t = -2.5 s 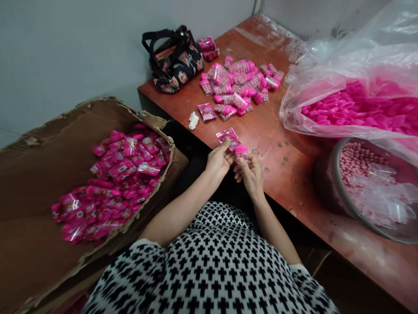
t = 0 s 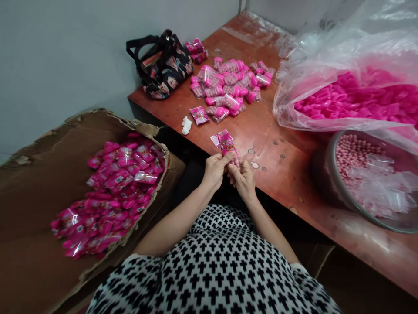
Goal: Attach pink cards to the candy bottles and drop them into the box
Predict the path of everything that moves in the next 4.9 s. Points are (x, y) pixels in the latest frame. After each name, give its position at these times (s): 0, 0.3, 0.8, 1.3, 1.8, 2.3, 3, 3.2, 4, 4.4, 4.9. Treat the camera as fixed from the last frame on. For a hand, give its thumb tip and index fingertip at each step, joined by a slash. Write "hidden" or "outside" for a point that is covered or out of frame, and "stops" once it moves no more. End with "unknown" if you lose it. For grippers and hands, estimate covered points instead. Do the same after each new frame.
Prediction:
pink-capped candy bottle: (233, 160) (232, 157) (228, 154) (187, 147) hidden hidden hidden hidden hidden hidden hidden
pink printed card sleeve: (228, 147) (231, 149) (227, 147) (183, 145) hidden hidden hidden hidden hidden hidden hidden
pink-capped candy bottle: (232, 103) (232, 103) (232, 103) (232, 103) (232, 103) (232, 103) (248, 97) (253, 96) (243, 150) (229, 160) (230, 154)
pink printed card sleeve: hidden hidden hidden (221, 138) (223, 137) (223, 140) (215, 145) (214, 150) (210, 147) (216, 146) (224, 140)
left hand: (236, 152)/(232, 161) (235, 158)/(235, 165) (235, 155)/(231, 164) (188, 154)/(200, 151) (221, 140)/(221, 135) (224, 144)/(223, 136) (217, 145)/(217, 150) (217, 144)/(215, 151) (210, 141)/(209, 145) (217, 142)/(216, 146) (230, 147)/(229, 150)
right hand: (231, 164)/(234, 166) (233, 164)/(232, 169) (234, 166)/(236, 164) (229, 159)/(232, 161) (236, 153)/(237, 158) (229, 137)/(235, 130) (229, 100)/(224, 100) (246, 109)/(247, 104) (243, 153)/(247, 155) (228, 164)/(232, 165) (229, 163)/(233, 164)

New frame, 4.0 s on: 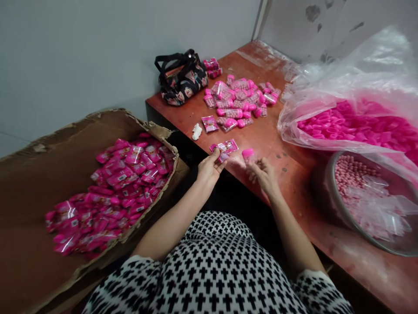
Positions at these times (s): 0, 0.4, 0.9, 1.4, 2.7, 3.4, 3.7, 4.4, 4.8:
pink-capped candy bottle: (250, 160) (236, 167) (237, 162) (239, 160) hidden hidden hidden hidden hidden
pink printed card sleeve: (220, 154) (226, 154) (234, 149) (237, 148) hidden hidden hidden hidden hidden
pink-capped candy bottle: (227, 123) (227, 123) (227, 123) (227, 123) (227, 123) (227, 123) (227, 123) (241, 131) (249, 136)
pink printed card sleeve: hidden hidden hidden hidden (228, 145) (230, 144) (234, 145) (214, 152) (213, 151)
left hand: (219, 148)/(217, 152) (226, 150)/(224, 154) (239, 155)/(236, 158) (242, 157)/(240, 162) (205, 137)/(195, 128) (226, 150)/(228, 147) (231, 153)/(233, 147) (221, 155)/(219, 161) (217, 153)/(218, 155)
right hand: (249, 162)/(252, 165) (234, 171)/(238, 173) (236, 171)/(239, 171) (239, 168)/(242, 170) (233, 159)/(233, 166) (239, 160)/(240, 165) (238, 149)/(243, 144) (221, 117)/(224, 117) (257, 136)/(246, 130)

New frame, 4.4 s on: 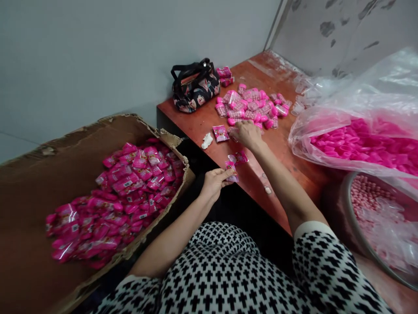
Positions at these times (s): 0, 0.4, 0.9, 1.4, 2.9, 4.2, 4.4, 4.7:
pink-capped candy bottle: (254, 144) (260, 149) (263, 160) (245, 179) (248, 173) hidden hidden hidden
pink printed card sleeve: (231, 170) (230, 168) (230, 166) (235, 167) (252, 168) hidden hidden hidden
pink printed card sleeve: hidden hidden hidden hidden hidden (241, 158) (248, 159) (244, 171)
left hand: (235, 170)/(232, 175) (230, 167)/(231, 169) (228, 161)/(228, 163) (235, 161)/(235, 166) (252, 175)/(250, 181) (237, 163)/(240, 160) (243, 165)/(244, 161) (246, 171)/(244, 175)
right hand: (234, 129)/(236, 128) (269, 150)/(258, 143) (256, 162)/(260, 164) (244, 182)/(245, 180) (250, 181)/(254, 177) (254, 166)/(254, 170) (250, 161)/(255, 156) (247, 169)/(247, 160)

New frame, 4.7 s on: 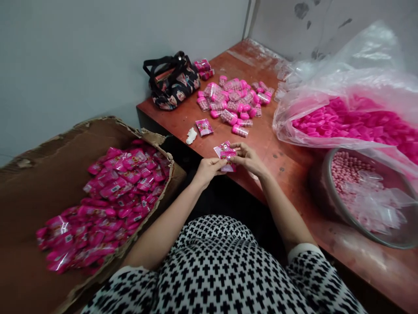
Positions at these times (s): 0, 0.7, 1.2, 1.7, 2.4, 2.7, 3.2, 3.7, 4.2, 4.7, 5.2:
pink-capped candy bottle: (240, 131) (246, 151) (233, 169) (235, 165) (232, 162) (226, 164) (224, 169) hidden hidden hidden hidden
pink printed card sleeve: (227, 160) (215, 157) (222, 156) (231, 150) (228, 151) (224, 156) (221, 161) hidden hidden hidden hidden
pink printed card sleeve: hidden hidden hidden hidden hidden hidden hidden (221, 150) (225, 148) (229, 156) (217, 152)
left hand: (228, 160)/(228, 164) (213, 150)/(212, 154) (226, 152)/(226, 158) (235, 156)/(233, 166) (235, 159)/(233, 166) (231, 163)/(228, 171) (231, 169)/(227, 179) (204, 153)/(201, 144) (221, 151)/(224, 149) (230, 157)/(230, 160) (218, 149)/(216, 154)
right hand: (230, 158)/(229, 149) (245, 150)/(242, 155) (235, 171)/(231, 173) (235, 169)/(232, 172) (234, 170)/(236, 168) (232, 170)/(232, 169) (228, 169)/(232, 171) (229, 162)/(231, 168) (236, 151)/(237, 151) (231, 152)/(229, 146) (245, 129)/(247, 127)

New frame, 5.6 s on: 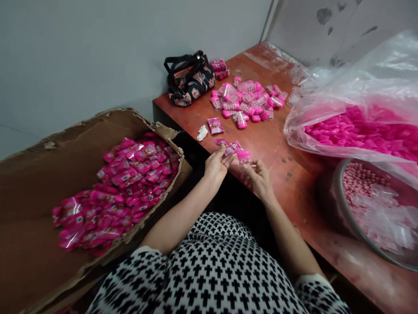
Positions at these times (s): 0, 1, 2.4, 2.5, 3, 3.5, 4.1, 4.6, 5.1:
pink-capped candy bottle: (245, 160) (244, 161) (241, 165) (238, 167) (236, 169) hidden hidden hidden hidden
pink printed card sleeve: (225, 150) (241, 147) (240, 155) (237, 154) (235, 161) hidden hidden hidden hidden
pink printed card sleeve: hidden hidden hidden hidden hidden (234, 150) (237, 148) (233, 157) (221, 154)
left hand: (226, 144)/(224, 148) (247, 155)/(244, 161) (243, 164)/(240, 170) (242, 163)/(238, 167) (240, 170)/(238, 176) (201, 150)/(204, 144) (232, 151)/(236, 149) (235, 156)/(233, 160) (222, 149)/(220, 156)
right hand: (245, 163)/(247, 164) (243, 167)/(244, 167) (239, 172)/(240, 172) (240, 173)/(238, 169) (236, 176)/(242, 172) (236, 164)/(238, 167) (242, 148)/(246, 145) (240, 139)/(236, 135) (248, 128)/(245, 127)

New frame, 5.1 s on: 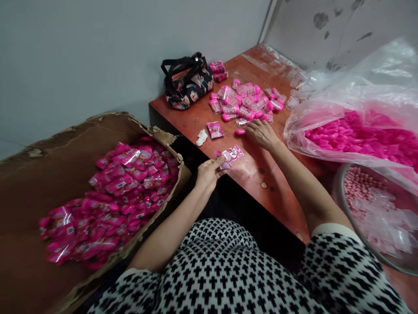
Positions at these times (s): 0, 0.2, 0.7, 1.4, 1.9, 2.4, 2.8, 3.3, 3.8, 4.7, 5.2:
pink-capped candy bottle: (244, 132) (254, 143) (243, 177) (243, 174) (243, 172) (247, 170) (246, 170) (245, 171) hidden hidden hidden
pink printed card sleeve: (223, 160) (221, 158) (231, 161) (232, 160) (241, 154) (248, 159) (247, 160) (246, 162) hidden hidden hidden
pink printed card sleeve: hidden hidden hidden hidden hidden hidden hidden hidden (237, 156) (239, 159) (227, 154)
left hand: (224, 155)/(221, 161) (223, 153)/(221, 157) (233, 155)/(230, 159) (235, 155)/(233, 159) (247, 163)/(242, 168) (251, 168)/(248, 173) (253, 173)/(247, 177) (251, 174)/(245, 181) (195, 154)/(199, 148) (238, 160)/(236, 155) (229, 157)/(226, 160)
right hand: (249, 132)/(246, 131) (255, 147)/(253, 149) (246, 180)/(241, 180) (245, 177)/(241, 177) (246, 178)/(242, 176) (251, 176)/(245, 179) (251, 177)/(246, 179) (249, 175)/(249, 177) (250, 167)/(246, 174) (243, 155)/(248, 147) (255, 129)/(254, 130)

